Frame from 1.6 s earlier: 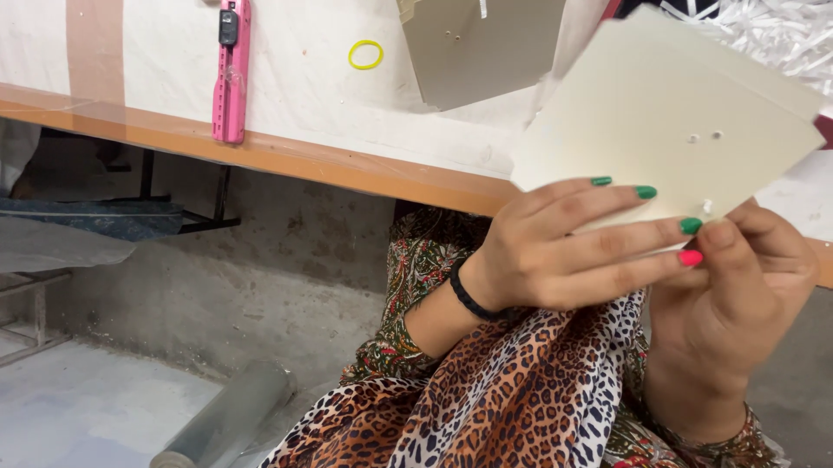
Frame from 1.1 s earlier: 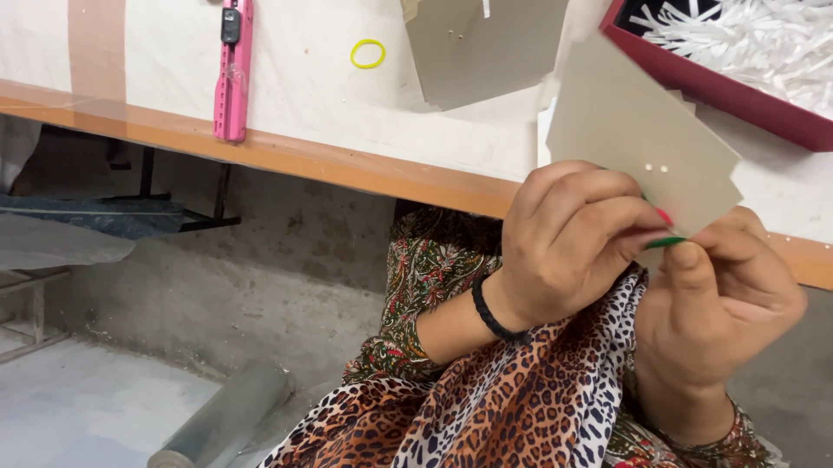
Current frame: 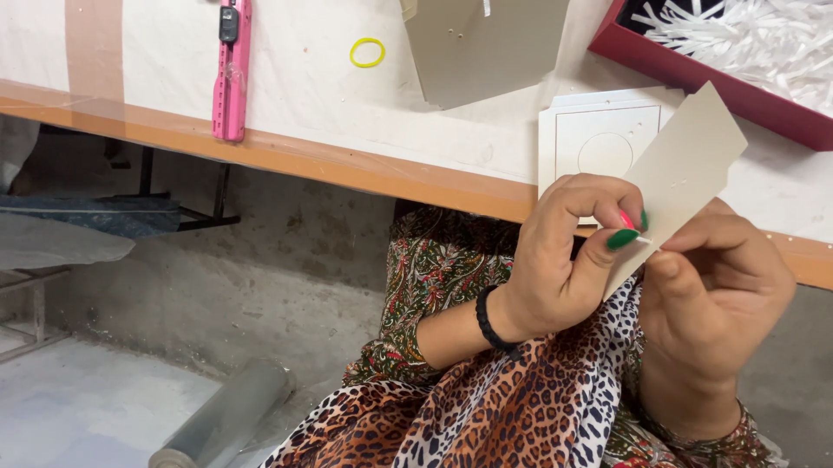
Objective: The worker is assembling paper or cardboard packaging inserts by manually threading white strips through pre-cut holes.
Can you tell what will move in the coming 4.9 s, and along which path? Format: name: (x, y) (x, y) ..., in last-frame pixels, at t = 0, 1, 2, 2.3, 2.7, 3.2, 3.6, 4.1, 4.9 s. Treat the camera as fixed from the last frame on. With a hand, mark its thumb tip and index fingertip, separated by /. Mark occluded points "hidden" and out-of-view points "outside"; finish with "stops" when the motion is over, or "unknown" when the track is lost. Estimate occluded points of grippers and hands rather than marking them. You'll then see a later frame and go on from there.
cream die-cut card: (677, 182) (659, 168) (471, 71) (476, 53) stops
short white ribbon strip: (647, 241) hidden (455, 7) (466, 14) (479, 25) stops
short white ribbon strip: hidden hidden hidden hidden hidden outside (616, 231) (611, 243) (607, 240)
left hand: (631, 229)/(612, 222) (655, 245)/(631, 229) (522, 201)/(513, 191) (497, 189)/(489, 180) (511, 193)/(502, 183) (514, 197)/(504, 185) (595, 265)/(610, 272) (600, 256)/(601, 215) (579, 233)/(589, 229)
right hand: (666, 261)/(668, 244) (680, 246)/(665, 243) (530, 42)/(542, 44) (533, 36)/outside (699, 1)/(695, 0) outside (632, 230)/(624, 232) (609, 250)/(615, 241) (590, 243)/(597, 234)

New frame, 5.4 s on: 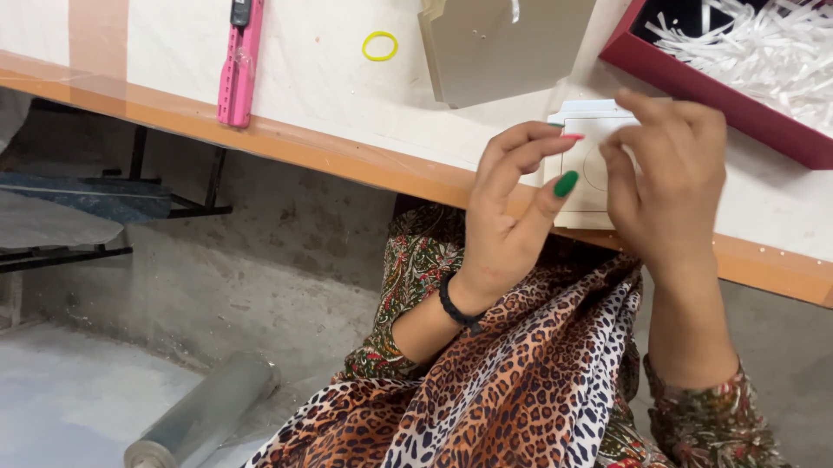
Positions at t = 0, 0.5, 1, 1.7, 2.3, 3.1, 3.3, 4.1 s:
cream die-cut card: (592, 164) (598, 175) (674, 194) (676, 191) (702, 205) (709, 203) (697, 187) (655, 166)
short white ribbon strip: (655, 233) (686, 229) (721, 224) (643, 231) (697, 215) (692, 233) (694, 229) (666, 266)
left hand: (571, 189)/(568, 152) (575, 175)/(569, 152) (600, 181)/(630, 140) (623, 225)/(621, 213) (623, 223)/(642, 194) (618, 239)/(666, 221) (631, 249)/(679, 235) (666, 249)/(645, 234)
right hand: (611, 149)/(619, 142) (615, 139)/(621, 128) (693, 207)/(705, 207) (622, 233)/(649, 222) (707, 222)/(709, 232) (720, 230)/(714, 230) (721, 230)/(714, 225) (662, 281)/(675, 244)

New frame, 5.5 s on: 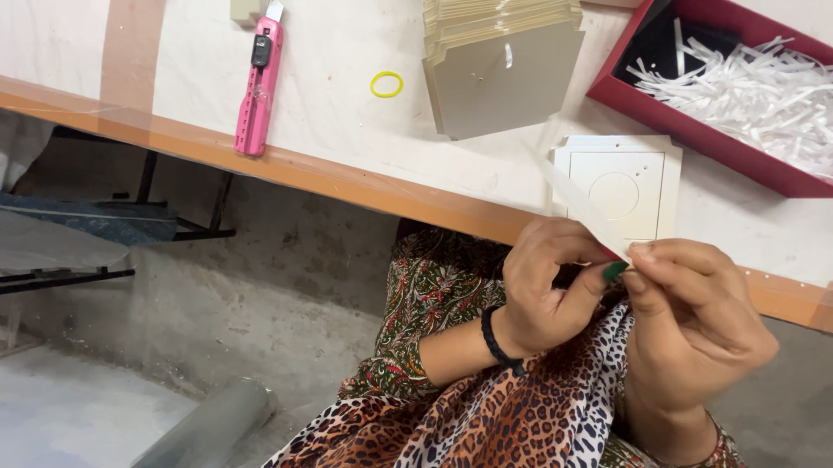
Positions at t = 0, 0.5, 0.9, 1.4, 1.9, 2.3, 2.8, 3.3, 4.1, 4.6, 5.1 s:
cream die-cut card: (583, 208) (524, 156) (518, 76) (511, 87) stops
short white ribbon strip: (629, 265) (572, 152) (543, 112) (505, 60) stops
left hand: (616, 264)/(596, 251) (528, 194)/(524, 183) (471, 175)/(467, 152) (448, 248)/(434, 236) (425, 290)/(418, 270) (386, 305)/(388, 294) (385, 321)/(394, 310) (401, 311)/(414, 304) (495, 403)/(538, 404) (489, 232)/(515, 219) (525, 244)/(533, 227)
right hand: (628, 262)/(646, 255) (552, 149)/(566, 151) (519, 29)/(516, 24) (655, 146)/(680, 143) unknown

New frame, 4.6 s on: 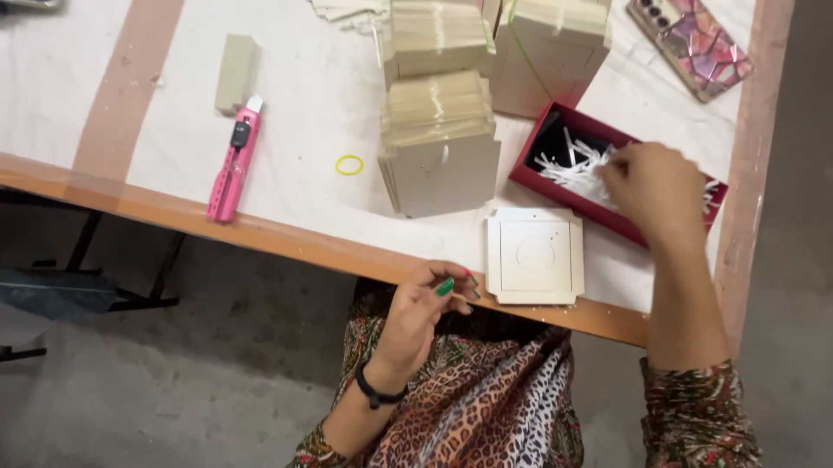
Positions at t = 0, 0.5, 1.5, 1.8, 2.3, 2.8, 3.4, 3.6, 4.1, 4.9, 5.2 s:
cream die-cut card: (535, 256) (535, 256) (535, 256) (535, 256) (535, 256) (535, 256) (528, 266) (531, 266) (587, 284) (588, 300) (597, 304)
short white ribbon strip: hidden (636, 195) (562, 321) (551, 325) (556, 318) (549, 285) (542, 248) (539, 237) (562, 305) (586, 303) (589, 306)
left hand: (444, 286)/(464, 276) (474, 295)/(479, 281) (552, 330)/(557, 316) (534, 336)/(552, 331) (537, 327)/(541, 309) (534, 322)/(529, 283) (489, 277)/(479, 247) (515, 252)/(503, 209) (533, 303)/(545, 281) (538, 309)/(546, 288) (540, 320)/(556, 302)
right hand: (604, 171)/(615, 165) (634, 188)/(636, 182) (565, 321)/(582, 282) (564, 321)/(584, 287) (555, 335)/(575, 300) (540, 336)/(544, 324) (533, 231)/(538, 231) (538, 235)/(543, 234) (559, 301)/(571, 299) (594, 306)/(594, 312) (594, 308)/(598, 312)

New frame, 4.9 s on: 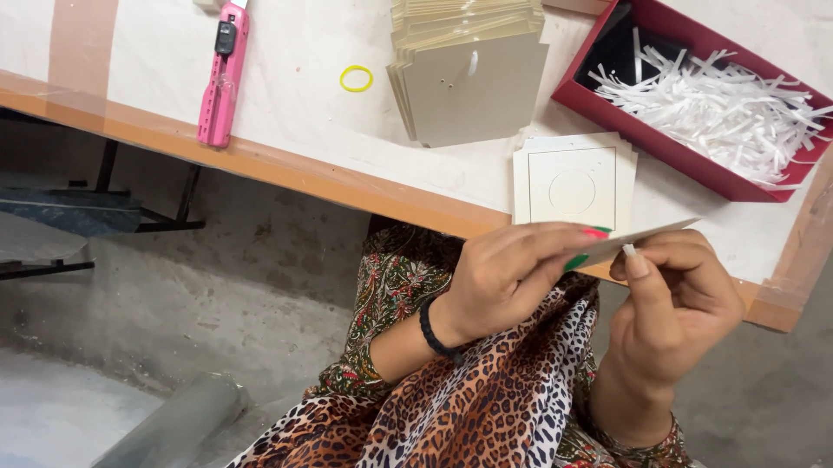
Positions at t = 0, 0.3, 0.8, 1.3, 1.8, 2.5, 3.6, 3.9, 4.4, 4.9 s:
cream die-cut card: (625, 241) (638, 245) (609, 190) (600, 183) (614, 201) (646, 209) (649, 229) (655, 227) (641, 226) (632, 227)
short white ribbon strip: (629, 250) (632, 253) (633, 271) (618, 268) (597, 281) (610, 272) (601, 275) (601, 269) (594, 272) (592, 259)
left hand: (569, 253)/(583, 230) (569, 266)/(596, 249) (587, 295)/(612, 286) (608, 268)/(605, 250) (584, 264)/(572, 252) (549, 253)/(557, 238) (580, 274)/(584, 259) (575, 267)/(583, 250) (575, 260)/(573, 247) (567, 257)/(571, 239)
right hand: (638, 254)/(636, 260) (638, 256)/(642, 261) (649, 273)/(644, 262) (630, 276)/(627, 262) (599, 288)/(604, 275) (629, 279)/(622, 274) (608, 286)/(608, 272) (600, 276)/(604, 266) (588, 282)/(595, 261) (592, 260)/(604, 256)

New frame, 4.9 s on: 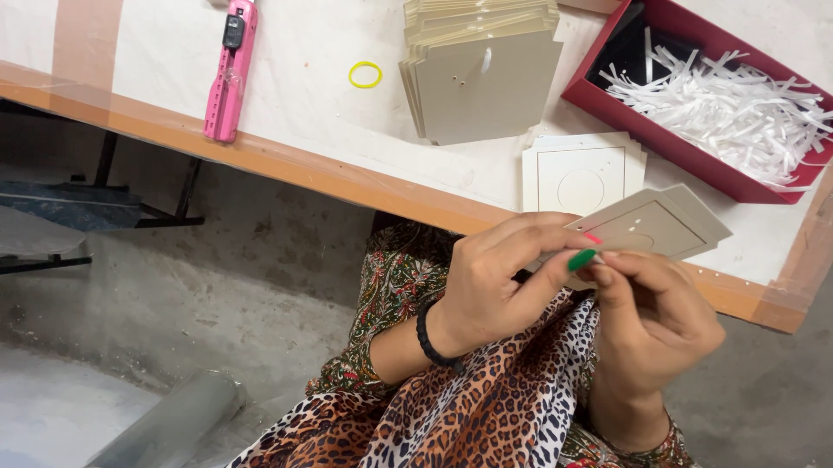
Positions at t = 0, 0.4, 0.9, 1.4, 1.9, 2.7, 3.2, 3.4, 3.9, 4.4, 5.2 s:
cream die-cut card: (644, 229) (643, 230) (652, 239) (652, 240) (630, 178) (632, 185) (666, 195) (650, 195) (608, 182) (572, 195) (494, 84)
short white ribbon strip: (599, 259) (607, 260) (622, 258) (625, 262) (624, 275) (607, 268) (613, 261) (610, 258) (608, 274) (600, 270) hidden
left hand: (574, 257)/(578, 239) (582, 263)/(586, 240) (577, 260)/(599, 228) (589, 268)/(599, 252) (594, 271)/(600, 259) (596, 251)/(581, 239) (592, 258)/(592, 243) (592, 253)/(587, 248) (593, 260)/(579, 249) (584, 268)/(576, 254) (505, 210)/(506, 185)
right hand: (598, 260)/(609, 256) (609, 263)/(617, 257) (627, 260)/(631, 261) (631, 262)/(634, 269) (642, 275)/(638, 252) (613, 276)/(616, 262) (627, 265)/(628, 257) (620, 271)/(620, 255) (606, 267)/(619, 256) (599, 275)/(615, 268) (517, 57)/(519, 28)

